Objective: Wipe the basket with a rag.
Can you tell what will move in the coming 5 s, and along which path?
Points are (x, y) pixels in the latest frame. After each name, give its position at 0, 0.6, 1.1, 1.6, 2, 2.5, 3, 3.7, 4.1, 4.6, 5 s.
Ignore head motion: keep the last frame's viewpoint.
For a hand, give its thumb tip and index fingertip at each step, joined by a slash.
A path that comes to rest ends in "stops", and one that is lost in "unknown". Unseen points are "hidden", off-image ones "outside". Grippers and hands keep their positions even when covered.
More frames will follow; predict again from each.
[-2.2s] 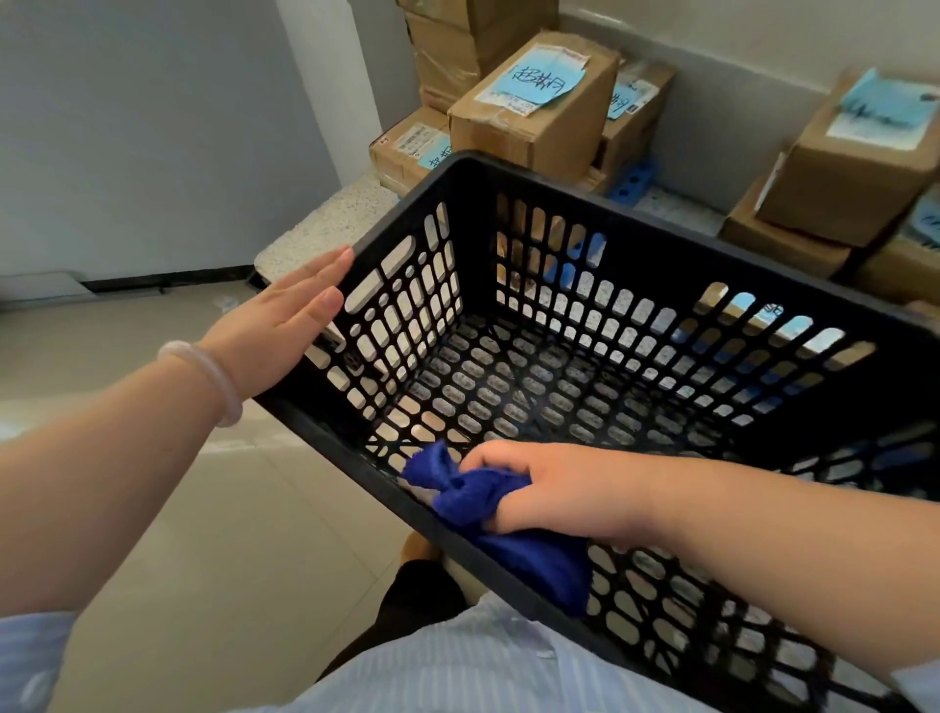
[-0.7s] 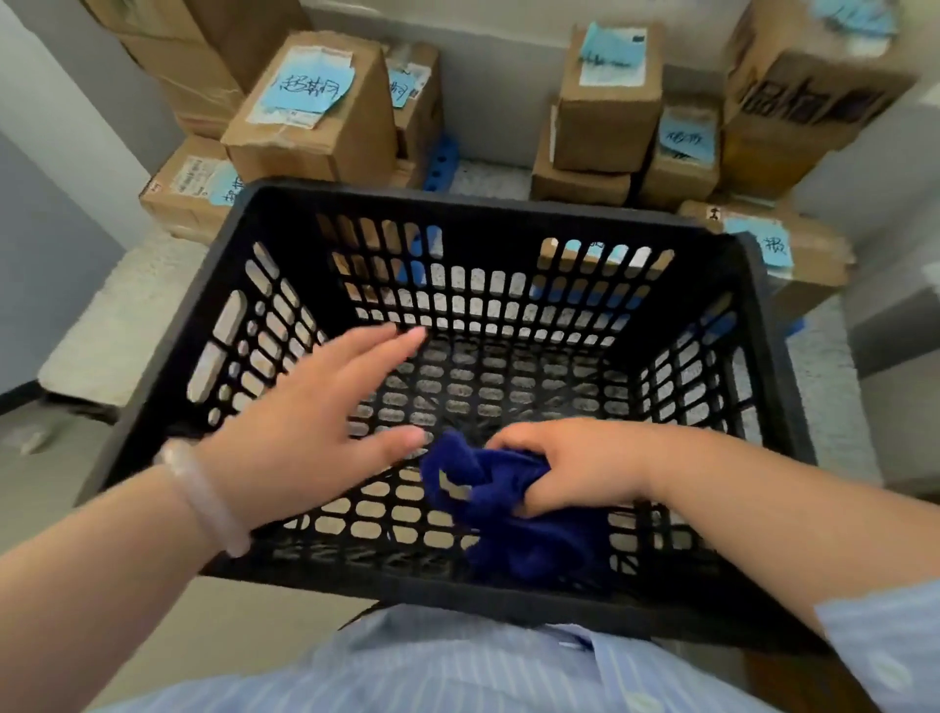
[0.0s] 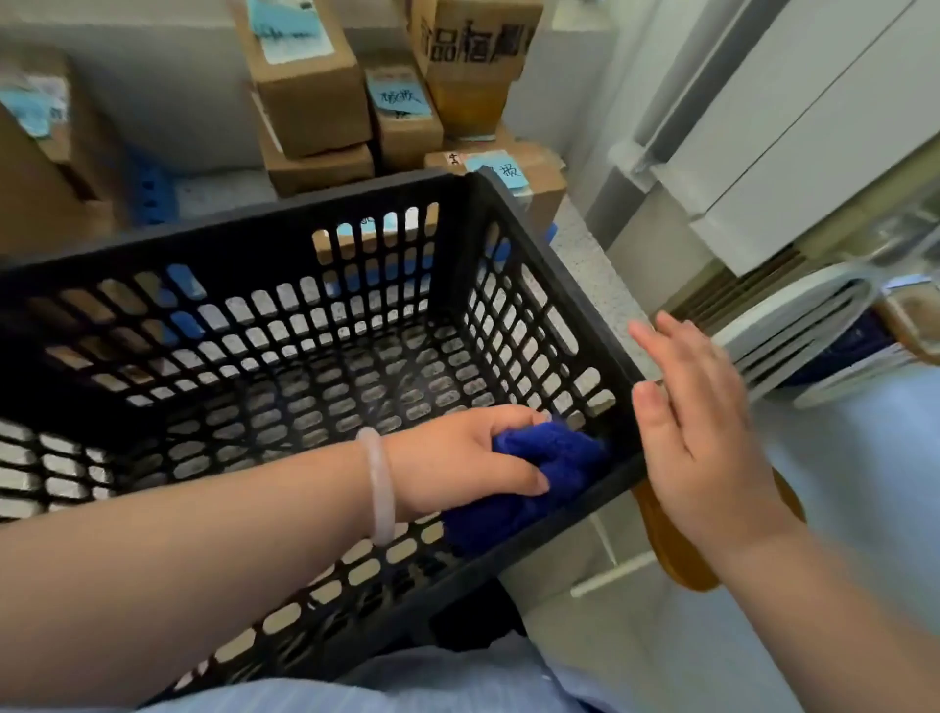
black plastic basket: (301, 426) (351, 368) (324, 366) (235, 398) (293, 445) (302, 452) (306, 457) (389, 438) (393, 432) (383, 415) (415, 421)
blue rag: (529, 478) (513, 483) (583, 448) (455, 425) (363, 351) (330, 326) (327, 350) (288, 304) (230, 245) (234, 263) (502, 226)
left hand: (543, 485)/(566, 448) (488, 507)/(502, 468) (570, 439)/(610, 425) (460, 406)/(485, 369) (346, 311)/(379, 281) outside outside (84, 503)/(13, 372) (144, 417)/outside (130, 425)/outside (150, 430)/outside
right hand: (641, 377)/(631, 324) (632, 365)/(625, 321) (651, 353)/(630, 315) (543, 345)/(558, 275) (312, 356)/(334, 289) (300, 312)/(310, 275) (301, 331)/(318, 298) (252, 288)/(287, 226) (186, 232)/(215, 131) (194, 281)/(130, 194) (532, 224)/(498, 157)

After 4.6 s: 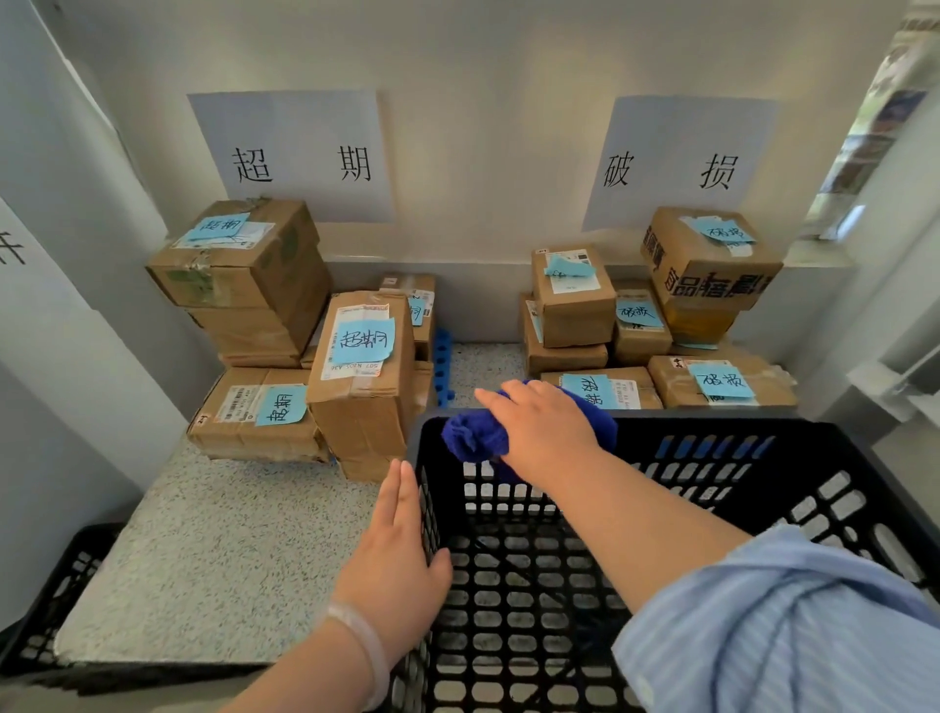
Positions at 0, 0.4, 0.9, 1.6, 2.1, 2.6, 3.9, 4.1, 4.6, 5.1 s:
black plastic basket: (617, 588) (633, 603) (631, 601) (617, 589) (638, 605) (606, 594) (610, 610) (609, 625) (612, 641) (617, 647)
blue rag: (521, 429) (737, 440) (739, 435) (468, 427) (655, 444) (842, 474) outside outside outside outside
left hand: (449, 531)/(399, 448) (454, 537)/(403, 455) (446, 533)/(397, 453) (449, 533)/(404, 448) (448, 539)/(409, 452) (420, 556)/(389, 464) (430, 525)/(394, 461) (435, 526)/(398, 460) (441, 516)/(404, 456) (441, 516)/(403, 458)
right hand: (494, 436)/(477, 377) (771, 446)/(739, 383) (711, 437)/(722, 376) (448, 437)/(421, 387) (698, 437)/(657, 382) (926, 515)/(863, 459) outside outside outside outside

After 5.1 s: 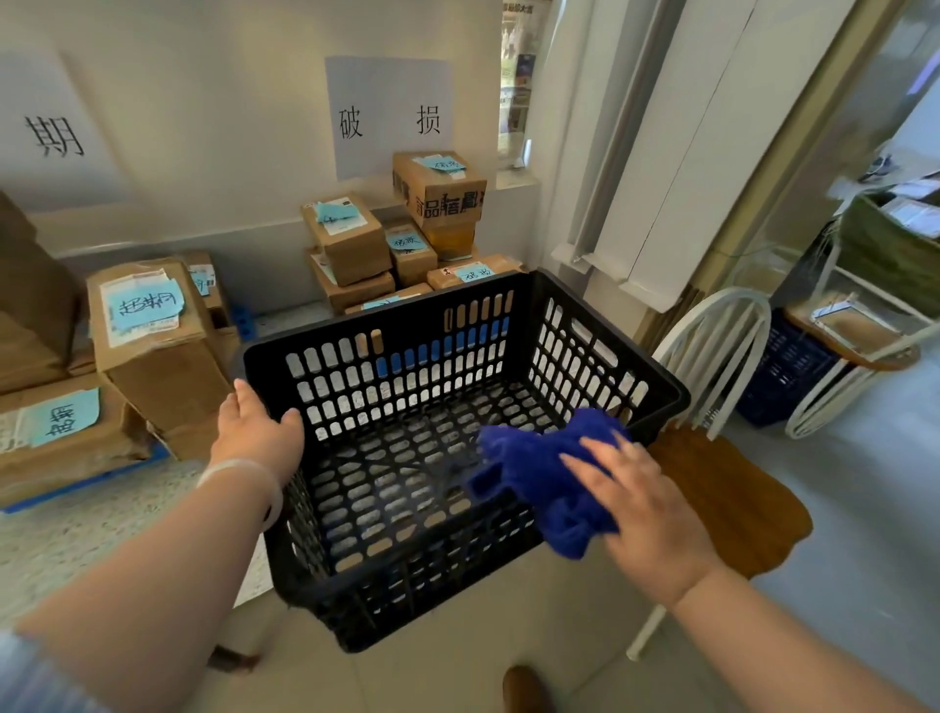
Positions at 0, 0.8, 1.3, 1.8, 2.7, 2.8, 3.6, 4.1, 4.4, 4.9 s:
black plastic basket: (448, 441) (465, 431) (473, 433) (469, 432) (462, 427) (460, 427) (464, 423) (465, 409) stops
blue rag: (555, 475) (362, 584) (409, 531) (300, 495) (286, 391) (289, 397) (298, 414) (311, 358) (471, 324) (617, 299)
left hand: (288, 406)/(235, 380) (294, 409)/(254, 387) (377, 607)/(399, 520) (256, 531)/(292, 473) (268, 383)/(289, 370) (266, 401)/(287, 391) (283, 404)/(294, 392) (290, 362)/(312, 344) (466, 296)/(499, 256) (660, 265)/(652, 217)
right hand: (597, 528)/(565, 453) (365, 656)/(334, 545) (403, 589)/(401, 468) (438, 553)/(437, 501) (441, 564)/(459, 530) (441, 556)/(459, 530) (428, 532)/(442, 514) (406, 509)/(399, 441) (544, 298)/(506, 302) (670, 261)/(661, 238)

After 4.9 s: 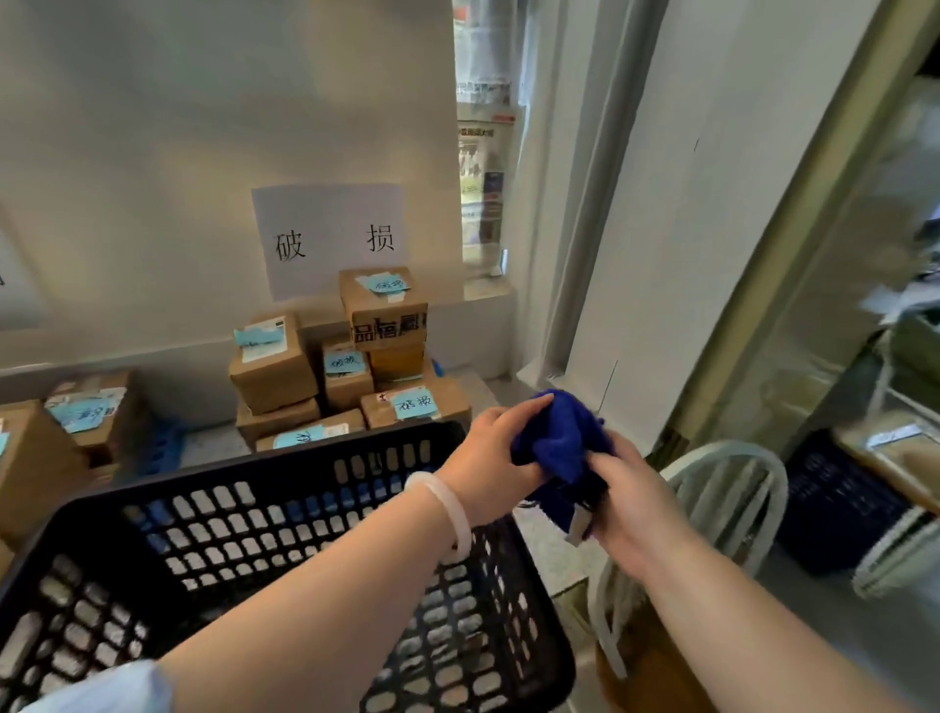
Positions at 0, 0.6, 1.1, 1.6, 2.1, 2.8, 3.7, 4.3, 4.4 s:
black plastic basket: (301, 595) (301, 595) (301, 641) (292, 659) outside outside outside outside outside
blue rag: (562, 453) (517, 509) stops
left hand: (551, 462)/(548, 392) (482, 447)/(471, 392) (141, 598)/(98, 544) (24, 682)/outside outside/(46, 652) outside outside outside unknown
right hand: (571, 453)/(564, 418) (513, 452)/(523, 428) (458, 552)/(490, 479) (488, 563)/(507, 509) outside/(629, 659) outside outside outside outside

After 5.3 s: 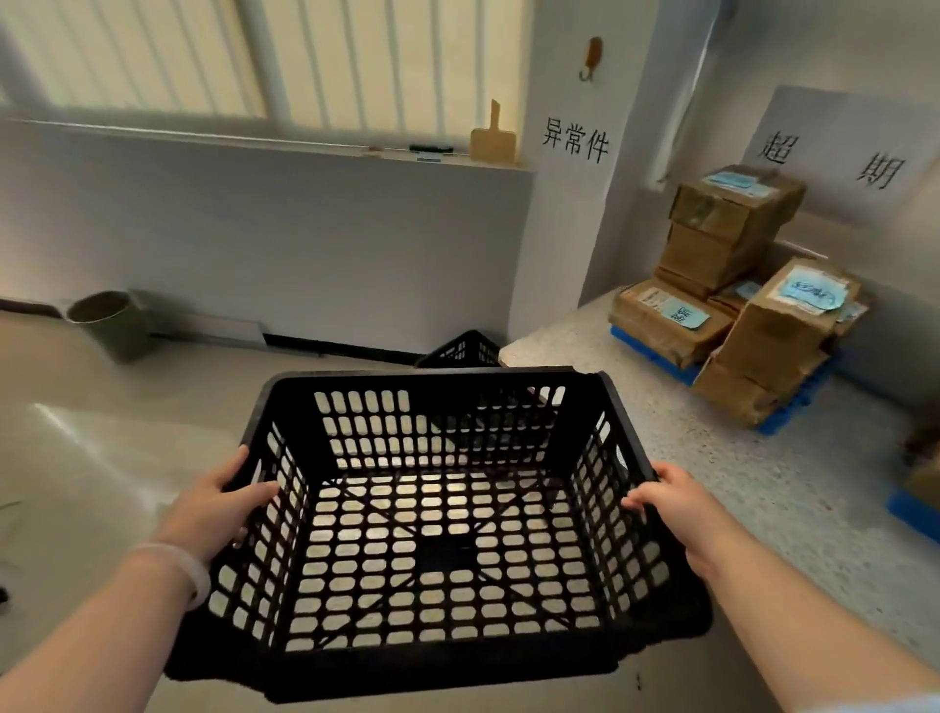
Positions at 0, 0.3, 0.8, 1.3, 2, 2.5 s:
black plastic basket: (445, 529) (371, 437) (347, 341) (368, 285) (424, 260) (467, 280)
left hand: (278, 487)/(253, 448) (238, 397)/(215, 373) (250, 301)/(239, 283) (298, 245)/(293, 234) (393, 221)/(394, 214) (437, 244)/(438, 240)
right hand: (621, 500)/(632, 473) (517, 400)/(532, 395) (456, 324)/(487, 312) (460, 277)/(488, 274) (490, 281)/(517, 292) (523, 302)/(548, 315)

